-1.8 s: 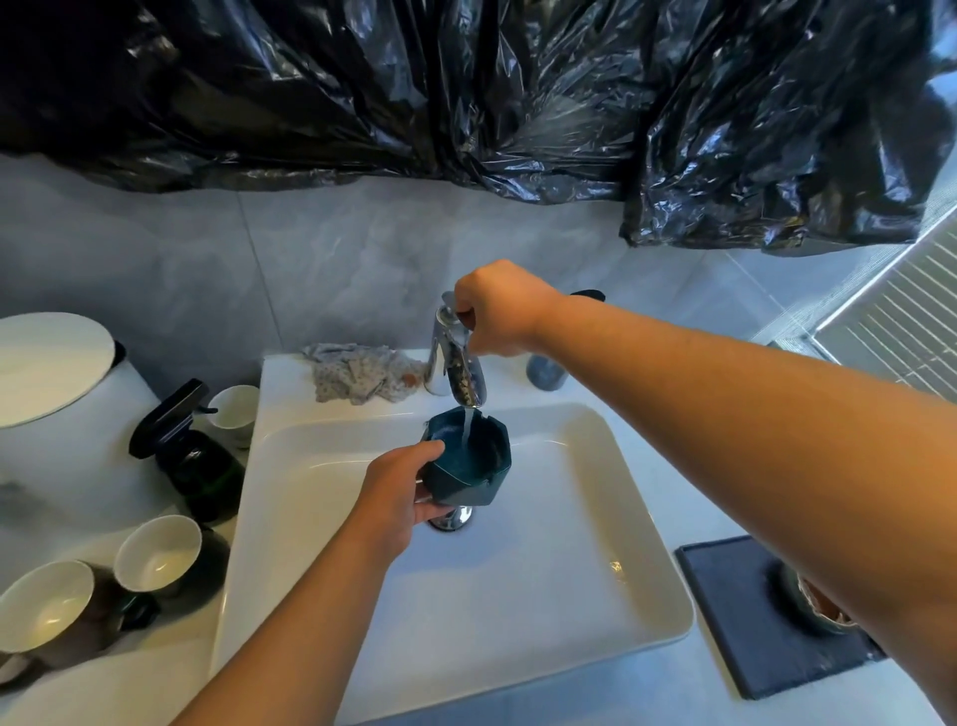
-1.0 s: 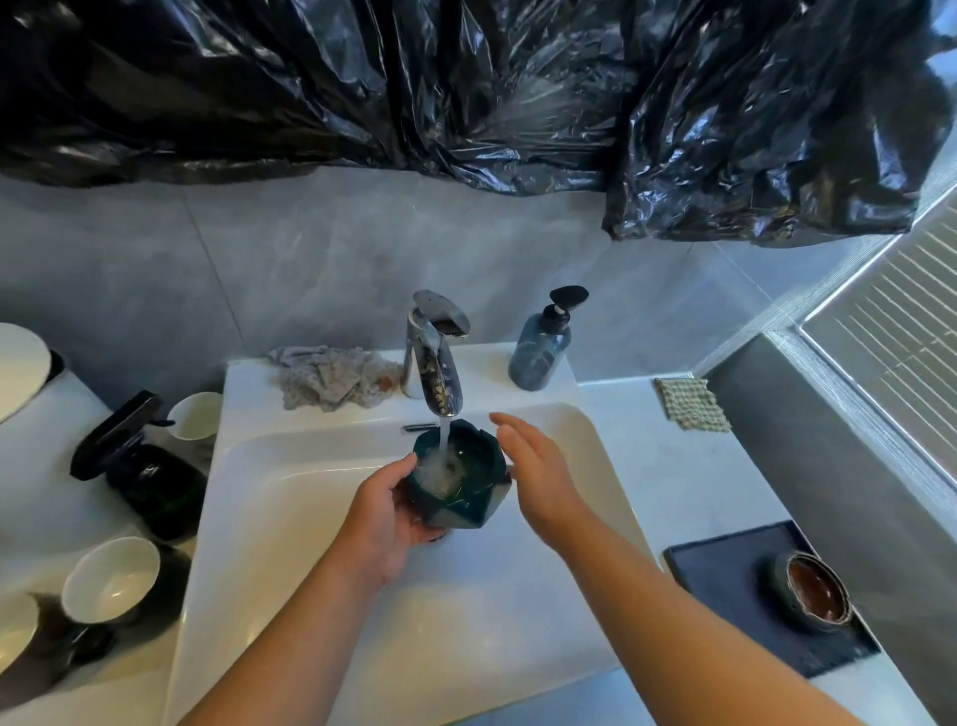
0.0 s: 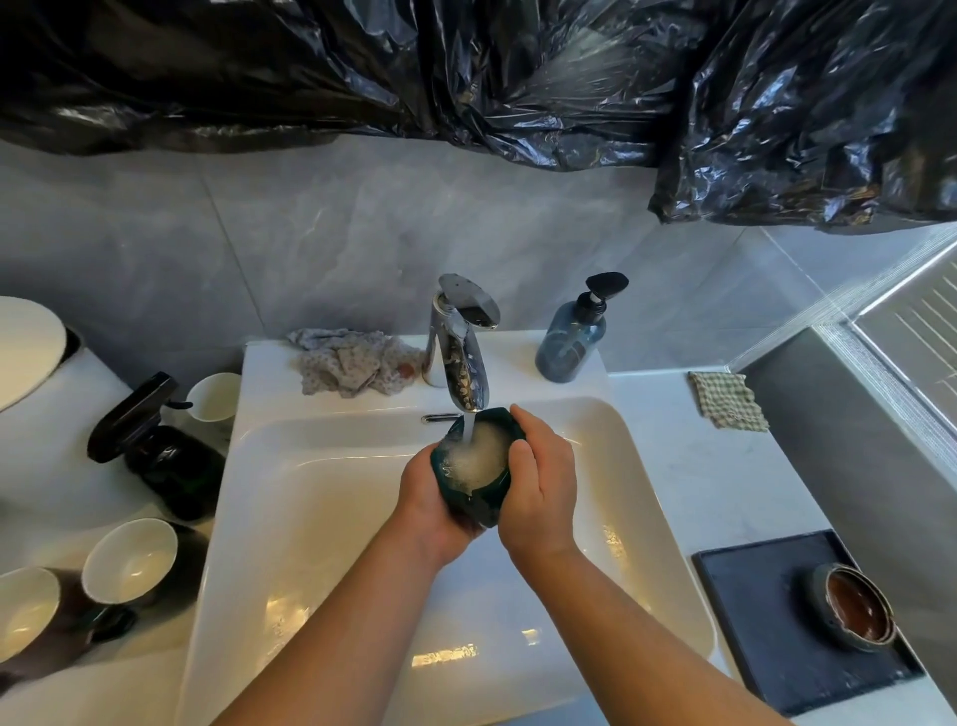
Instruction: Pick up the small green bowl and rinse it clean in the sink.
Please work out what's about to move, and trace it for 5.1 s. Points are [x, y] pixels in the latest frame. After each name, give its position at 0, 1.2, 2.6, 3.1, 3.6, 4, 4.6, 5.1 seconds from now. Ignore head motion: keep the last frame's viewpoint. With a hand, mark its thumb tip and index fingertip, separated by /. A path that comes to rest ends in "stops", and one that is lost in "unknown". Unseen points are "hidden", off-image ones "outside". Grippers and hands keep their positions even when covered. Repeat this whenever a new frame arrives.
small green hexagonal bowl: [477, 466] [464, 487] [474, 469] [465, 456] [447, 461] [455, 461] [466, 470] [467, 472]
left hand: [466, 441]/[494, 439] [428, 456]/[448, 463] [419, 434]/[444, 432] [420, 436]/[440, 450] [410, 437]/[431, 444] [407, 435]/[429, 443] [424, 423]/[451, 431] [433, 432]/[470, 447]
right hand: [517, 442]/[501, 410] [499, 480]/[480, 471] [510, 454]/[493, 442] [450, 460]/[466, 423] [474, 423]/[456, 434] [497, 450]/[477, 436] [504, 428]/[471, 444] [503, 419]/[490, 426]

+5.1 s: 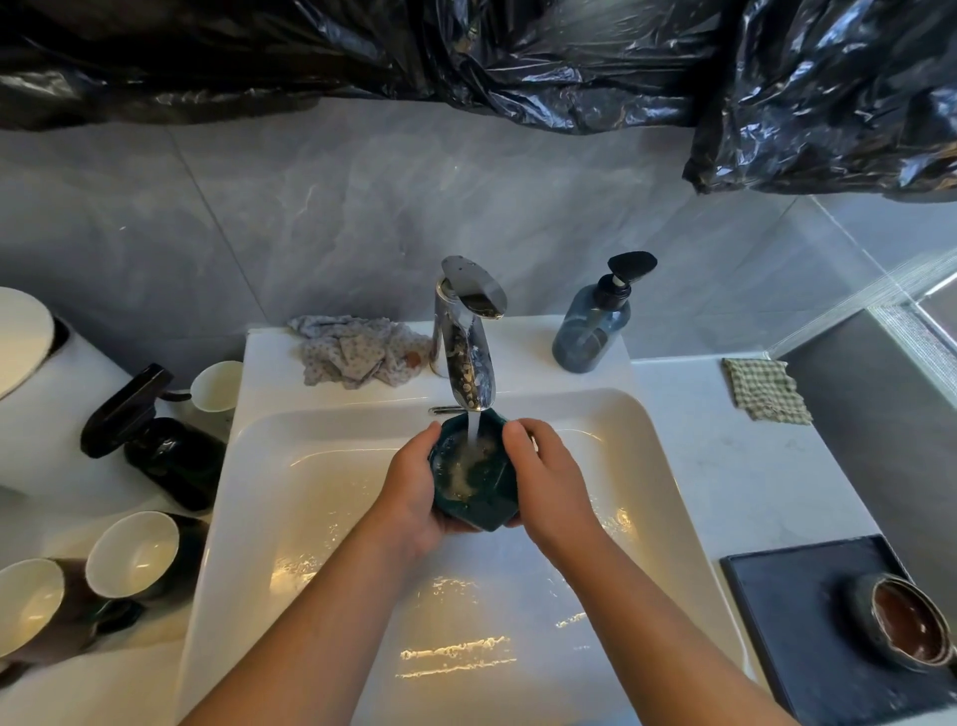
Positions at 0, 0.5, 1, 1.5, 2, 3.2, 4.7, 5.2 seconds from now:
small green hexagonal bowl: [474, 472] [469, 471] [474, 467] [475, 460] [474, 457] [453, 465] [469, 483] [481, 479]
left hand: [438, 427]/[479, 443] [427, 424]/[469, 439] [430, 406]/[446, 431] [429, 419]/[470, 437] [473, 472]/[461, 410] [402, 422]/[446, 430] [491, 438]/[469, 442] [440, 425]/[472, 436]
right hand: [512, 416]/[499, 422] [503, 419]/[476, 435] [515, 425]/[473, 454] [510, 423]/[480, 432] [535, 419]/[485, 427] [470, 468]/[467, 419] [505, 436]/[469, 444] [532, 440]/[494, 437]

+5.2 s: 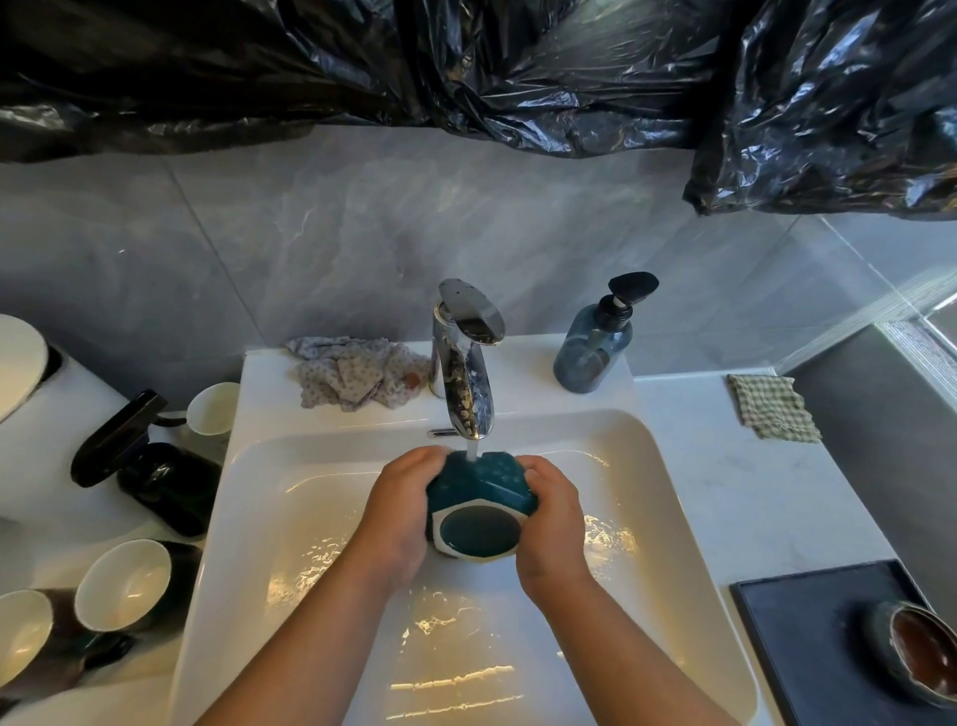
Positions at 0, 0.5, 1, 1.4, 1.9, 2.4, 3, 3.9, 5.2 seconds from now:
small green hexagonal bowl: [480, 506] [470, 506] [469, 507] [479, 504] [480, 491] [468, 492] [460, 490] [472, 480] [466, 498]
left hand: [438, 450]/[471, 461] [441, 454]/[465, 480] [426, 449]/[459, 465] [446, 464]/[458, 491] [427, 450]/[458, 443] [432, 454]/[456, 449] [412, 452]/[438, 437] [506, 497]/[475, 421] [445, 458]/[455, 431]
right hand: [533, 465]/[494, 463] [457, 446]/[465, 464] [504, 449]/[475, 455] [513, 454]/[473, 472] [502, 479]/[484, 444] [508, 472]/[493, 429] [500, 461]/[461, 435] [459, 474]/[429, 468] [473, 473]/[432, 473]

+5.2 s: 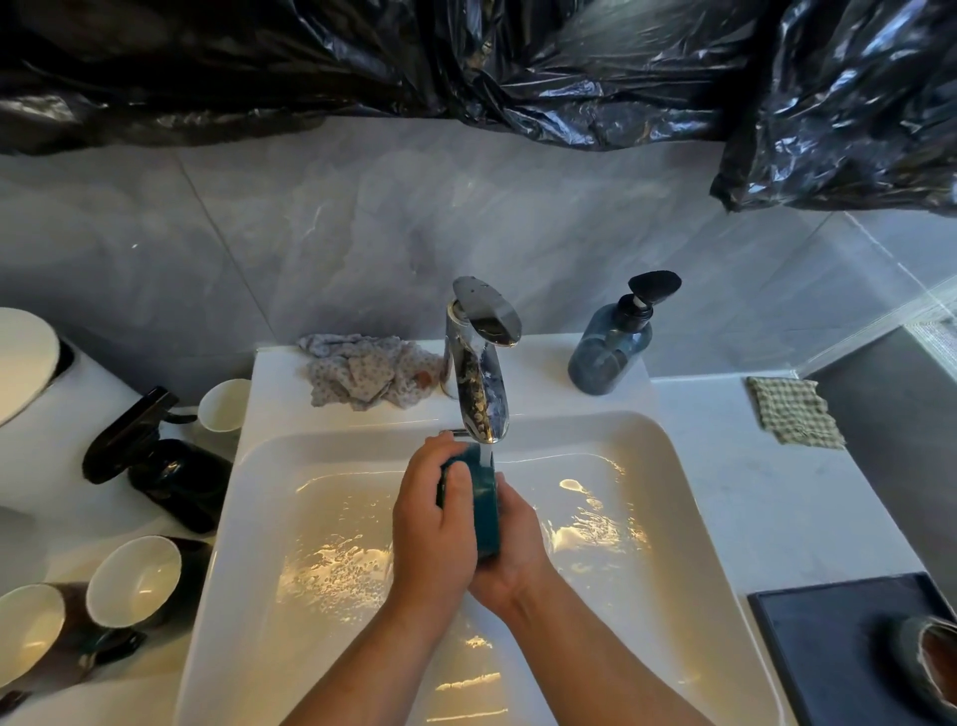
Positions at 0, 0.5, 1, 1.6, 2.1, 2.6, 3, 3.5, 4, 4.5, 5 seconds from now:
small green hexagonal bowl: [478, 501] [461, 502] [465, 500] [466, 495] [465, 498] [476, 506] [476, 501] [482, 502] [477, 503] [474, 504] [505, 515]
chrome faucet lever: [487, 310] [487, 310] [487, 310] [487, 310] [487, 310] [487, 310] [480, 306] [468, 308] [468, 313] [490, 323] [490, 323]
left hand: [457, 461]/[468, 433] [449, 470]/[452, 453] [466, 481]/[496, 474] [457, 471]/[493, 472] [443, 470]/[487, 467] [426, 471]/[458, 464] [432, 465]/[461, 460] [438, 469]/[466, 467] [433, 464]/[459, 464] [430, 463]/[450, 458] [460, 502]/[484, 503]
right hand: [485, 475]/[443, 474] [490, 505]/[476, 451] [459, 494]/[460, 460] [493, 437]/[473, 454] [500, 438]/[474, 456] [525, 445]/[505, 433] [477, 384]/[482, 280] [467, 316]/[462, 294] [466, 341]/[464, 285] [542, 470]/[529, 489] [546, 504]/[539, 520]

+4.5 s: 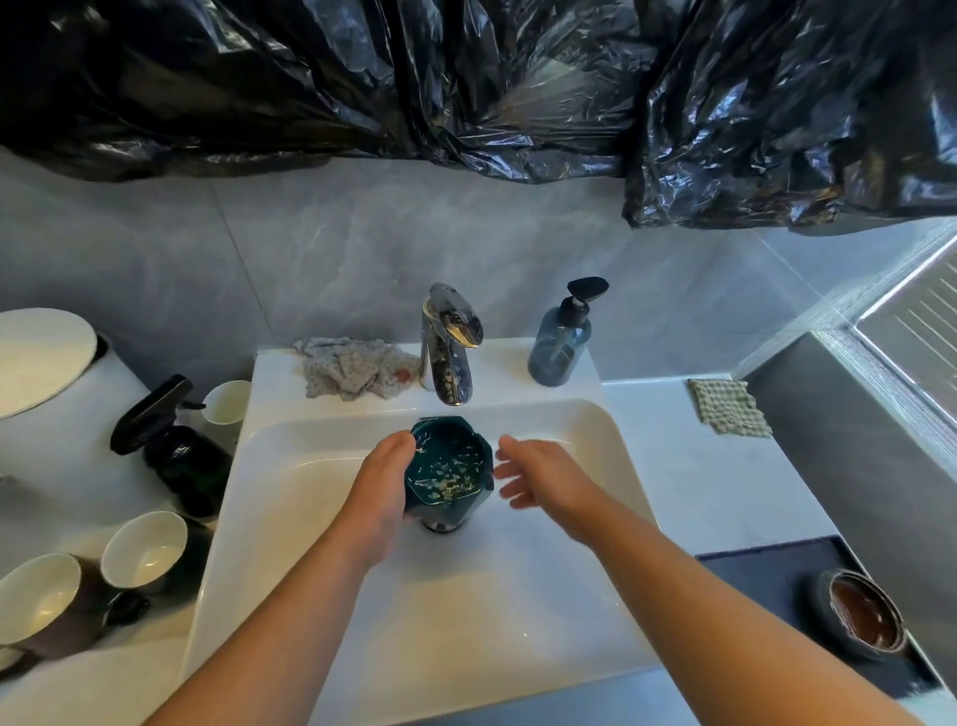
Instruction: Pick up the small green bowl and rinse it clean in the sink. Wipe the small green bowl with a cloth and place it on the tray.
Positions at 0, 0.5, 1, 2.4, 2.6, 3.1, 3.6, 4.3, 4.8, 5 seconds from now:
small green hexagonal bowl: [447, 472] [472, 475] [476, 492] [499, 450] [500, 453] [497, 475] [461, 531] [253, 518] [233, 501] [253, 517]
gray cloth: [356, 367] [356, 367] [356, 367] [356, 367] [356, 367] [356, 367] [356, 367] [323, 361] [311, 415] [348, 511]
left hand: [409, 436]/[427, 434] [435, 462]/[454, 463] [442, 513]/[448, 475] [433, 468]/[448, 447] [426, 480]/[451, 452] [431, 509]/[451, 454] [426, 585]/[416, 501] [216, 532]/[240, 515] [209, 515]/[215, 498] [243, 537]/[240, 507]
right hand: [503, 438]/[494, 460] [507, 466]/[502, 482] [517, 508]/[495, 487] [545, 443]/[532, 413] [544, 449]/[533, 418] [554, 484]/[544, 427] [524, 537]/[480, 499] [345, 387]/[344, 364] [326, 398]/[336, 412] [372, 481]/[372, 467]

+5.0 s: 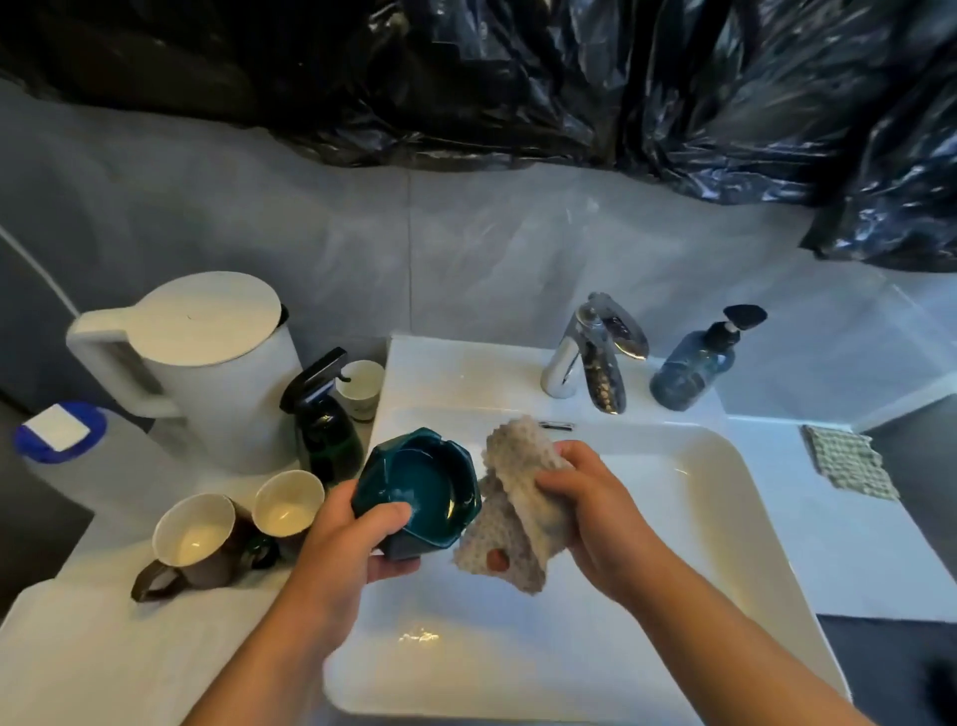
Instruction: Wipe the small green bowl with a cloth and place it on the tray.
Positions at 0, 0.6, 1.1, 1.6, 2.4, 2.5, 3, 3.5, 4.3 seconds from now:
small green hexagonal bowl: [417, 493] [600, 584] [615, 619] [694, 674] [724, 678] [732, 682] [726, 694] [744, 722] [738, 675]
gray cloth: [516, 503] [653, 618] [638, 607] [698, 603] [766, 605] [778, 612] [774, 608] [790, 615] [787, 587]
left hand: [413, 510]/[401, 481] [614, 636]/[582, 575] [638, 645]/[630, 619] [742, 717]/[755, 640] [771, 711]/[787, 665] [782, 721]/[795, 680] outside/[804, 694] outside outside/[837, 725]
right hand: [532, 478]/[527, 465] [621, 576]/[625, 530] [645, 602]/[643, 579] [721, 609]/[712, 615] [762, 629]/[765, 640] [762, 623]/[772, 648] [763, 631]/[761, 643] [775, 653]/[803, 658] [768, 603]/[765, 609]

